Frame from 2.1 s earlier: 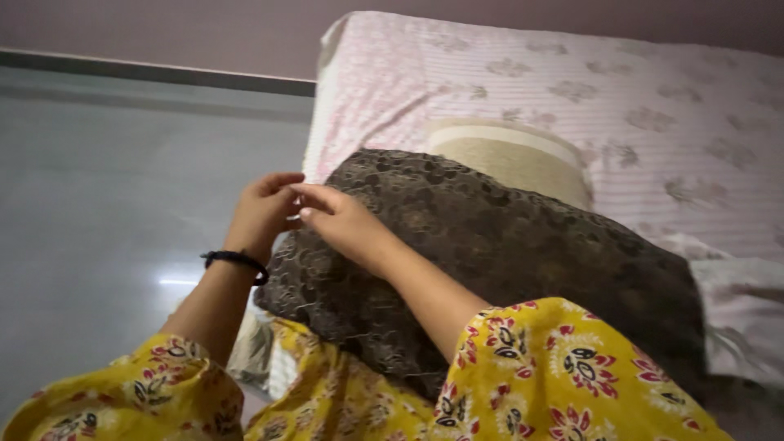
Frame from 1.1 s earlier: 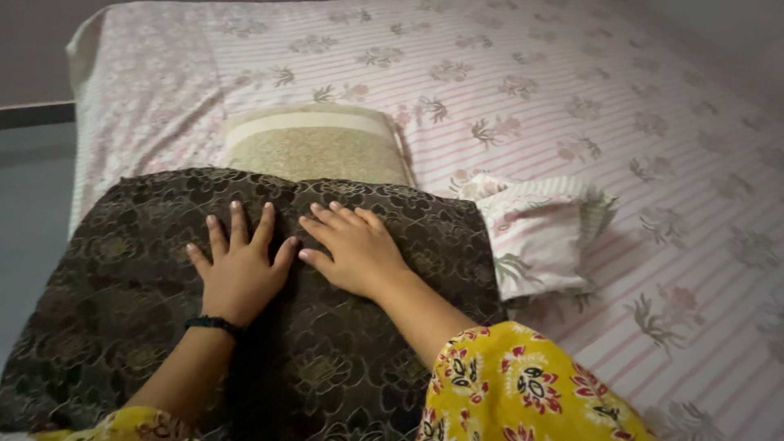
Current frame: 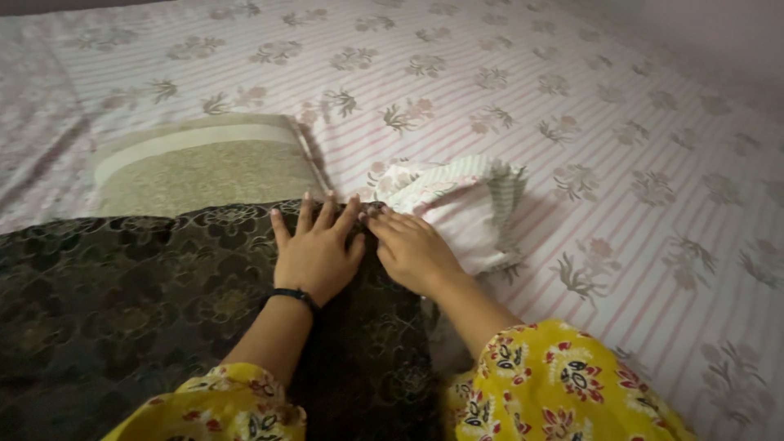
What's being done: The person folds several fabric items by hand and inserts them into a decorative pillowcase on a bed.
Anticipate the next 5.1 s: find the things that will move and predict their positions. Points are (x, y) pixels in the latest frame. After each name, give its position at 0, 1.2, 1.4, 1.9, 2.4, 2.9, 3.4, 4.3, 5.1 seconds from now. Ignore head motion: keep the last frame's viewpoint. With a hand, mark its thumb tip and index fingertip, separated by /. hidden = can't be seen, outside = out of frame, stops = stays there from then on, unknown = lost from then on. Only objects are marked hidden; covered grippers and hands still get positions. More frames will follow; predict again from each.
pink and white floral pillowcase: (453, 214) (479, 221) (472, 215) (446, 214) (350, 173) (186, 159) (173, 202) (130, 145) (100, 134)
left hand: (360, 239)/(353, 198) (357, 249)/(350, 205) (360, 250)/(343, 196) (350, 239)/(329, 204) (194, 111)/(213, 111) (52, 27)/(37, 27) (129, 114)/(126, 82) outside (7, 2)/outside
right hand: (384, 243)/(371, 217) (416, 220)/(416, 213) (402, 190)/(405, 185) (333, 171)/(337, 166) (237, 166)/(255, 115) (275, 93)/(259, 74) (149, 49)/(131, 30) (157, 56)/outside (91, 42)/(90, 30)

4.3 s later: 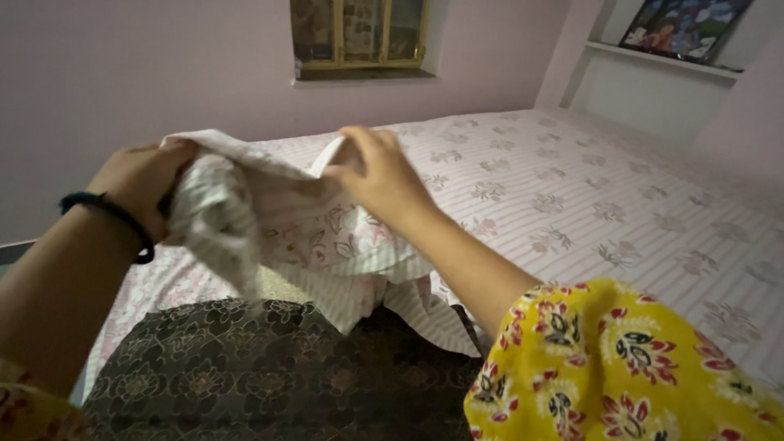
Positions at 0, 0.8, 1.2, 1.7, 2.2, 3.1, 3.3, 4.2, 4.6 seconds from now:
pink and white floral pillowcase: (300, 227) (296, 220) (298, 239) (299, 238) (287, 267) (272, 230) (251, 246) (276, 284) (237, 193)
left hand: (196, 152)/(204, 161) (271, 145)/(236, 125) (248, 183)/(243, 154) (205, 184)/(209, 171) (227, 141)/(245, 136) (120, 172)/(114, 156) (60, 168)/(58, 154) (239, 238)/(253, 251) (147, 83)/(201, 134)
right hand: (328, 170)/(343, 135) (294, 162)/(291, 154) (329, 152)/(324, 147) (369, 137)/(362, 127) (286, 183)/(296, 164) (413, 206)/(421, 214) (429, 217)/(438, 224) (275, 218)/(270, 235) (255, 100)/(237, 97)

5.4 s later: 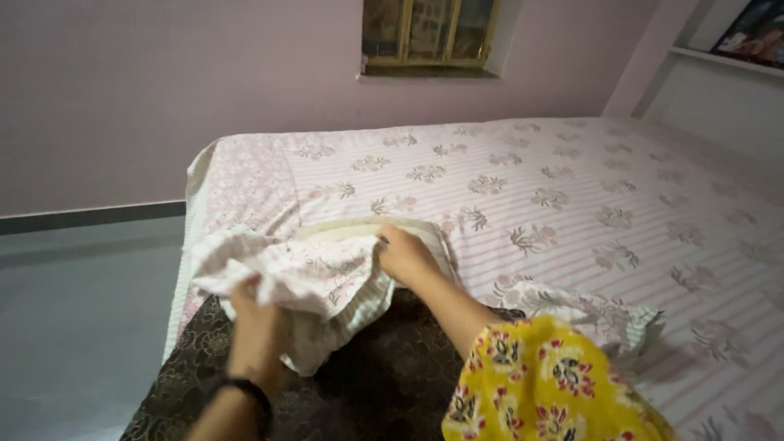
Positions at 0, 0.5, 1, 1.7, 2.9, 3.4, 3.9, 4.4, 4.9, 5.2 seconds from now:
dark brown floral pillow: (343, 386) (343, 386) (343, 386) (343, 386) (343, 386) (343, 386) (343, 386) (343, 386) (343, 386) (394, 367)
pink and white floral pillowcase: (300, 282) (309, 278) (308, 262) (309, 272) (300, 276) (236, 296) (220, 329) (225, 329) (194, 322) (187, 332)
left hand: (280, 292)/(257, 277) (349, 334)/(330, 298) (327, 300)/(305, 267) (324, 362)/(311, 297) (278, 361)/(290, 322) (103, 337)/(104, 292) (218, 367)/(180, 302) (203, 287)/(204, 279) (123, 268)/(133, 265) (116, 284)/(125, 280)
right hand: (383, 250)/(378, 236) (374, 293)/(357, 276) (391, 251)/(387, 246) (355, 323)/(338, 289) (339, 320)/(328, 288) (314, 277)/(315, 268) (237, 282)/(224, 272) (251, 309)/(244, 270) (250, 385)/(275, 318) (256, 384)/(286, 335)

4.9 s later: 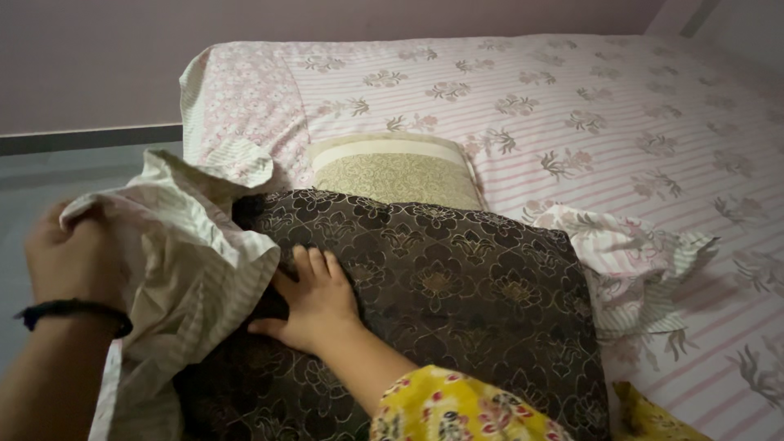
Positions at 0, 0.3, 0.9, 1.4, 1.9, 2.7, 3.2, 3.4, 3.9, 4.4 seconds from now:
dark brown floral pillow: (398, 318) (401, 322) (364, 305) (431, 215) (474, 282) (509, 340) (527, 341) (527, 341) (532, 353) (523, 347)
pink and white floral pillowcase: (184, 263) (178, 274) (124, 259) (191, 230) (266, 234) (287, 246) (273, 249) (270, 261) (272, 261) (254, 242)
left hand: (92, 205)/(105, 201) (87, 222)/(99, 218) (13, 213)/(37, 207) (74, 135)/(96, 127) (184, 98)/(195, 96) (289, 128)/(281, 141) (271, 145)/(273, 153) (266, 158)/(269, 175) (276, 180)/(278, 191) (292, 190)/(301, 194)
right hand: (249, 327)/(274, 259) (257, 326)/(287, 276) (258, 287)/(295, 260) (380, 183)/(415, 152) (485, 244)/(531, 225) (426, 328)/(451, 301) (301, 348)/(306, 306) (300, 358)/(310, 329) (313, 345)/(330, 337) (322, 371)/(336, 358)

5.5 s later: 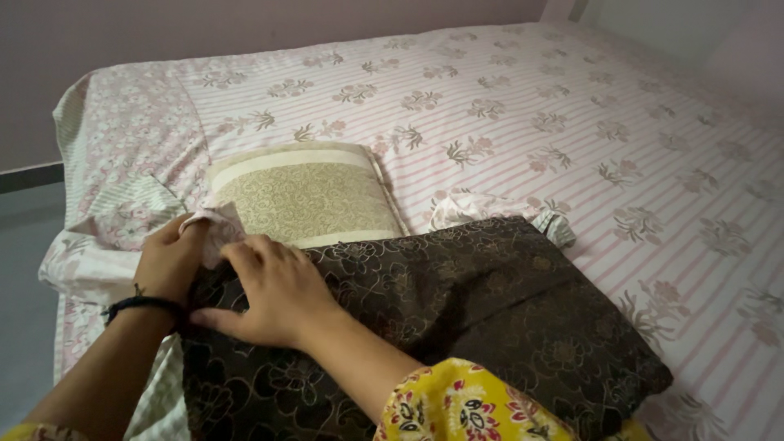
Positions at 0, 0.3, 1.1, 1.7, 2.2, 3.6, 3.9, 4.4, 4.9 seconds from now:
dark brown floral pillow: (423, 337) (425, 333) (430, 333) (423, 292) (419, 279) (424, 329) (424, 329) (416, 324) (402, 319)
pink and white floral pillowcase: (122, 257) (114, 261) (134, 265) (180, 259) (203, 263) (196, 262) (196, 266) (202, 256) (190, 254)
left hand: (202, 221)/(212, 219) (204, 228)/(205, 212) (226, 281)/(235, 261) (226, 305)/(226, 289) (218, 342)/(222, 317) (213, 369)/(213, 332) (214, 368)/(214, 334) (182, 364)/(163, 330) (155, 369)/(148, 364)
right hand: (201, 320)/(232, 258) (200, 322)/(228, 272) (256, 248)/(257, 240) (329, 200)/(322, 198) (333, 196)/(336, 195) outside/(234, 361) outside/(230, 358) (228, 429)/(219, 350) (194, 393)/(201, 326)

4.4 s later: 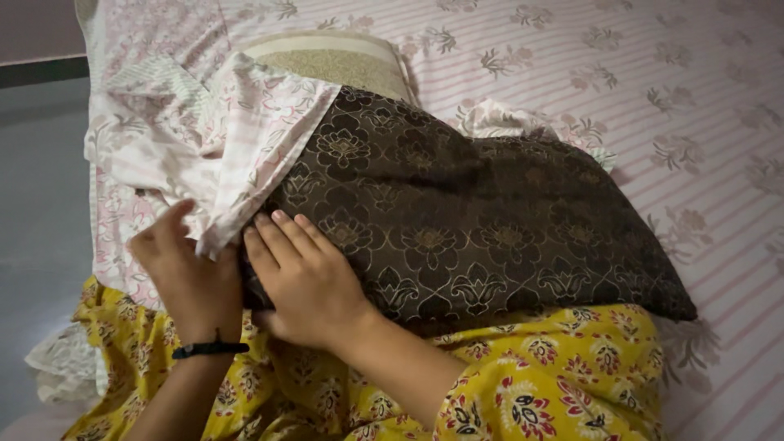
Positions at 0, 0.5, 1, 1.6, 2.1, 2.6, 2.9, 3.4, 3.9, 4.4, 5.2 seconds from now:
dark brown floral pillow: (453, 220) (441, 213) (442, 217) (456, 222) (470, 220) (484, 223) stops
pink and white floral pillowcase: (220, 147) (208, 144) (210, 155) (228, 186) (223, 199) (225, 203) (206, 194) (206, 194) (206, 194) (206, 194) (197, 190)
left hand: (219, 241)/(198, 206) (193, 244)/(185, 239) (236, 253)/(231, 239) (315, 265)/(309, 263) (318, 265)/(308, 251) (377, 311)/(378, 276) (309, 252)/(307, 238) (324, 148)/(308, 128) (338, 151)/(319, 127) (350, 148)/(325, 119) (317, 103)/(306, 108)
right hand: (268, 301)/(257, 228) (235, 266)/(238, 203) (260, 247)/(258, 233) (229, 238)/(222, 206) (321, 205)/(319, 195) (256, 215)/(248, 190) (280, 206)/(263, 172) (332, 179)/(326, 140) (344, 153)/(348, 121) (342, 133)/(377, 94) (350, 139)/(360, 119)

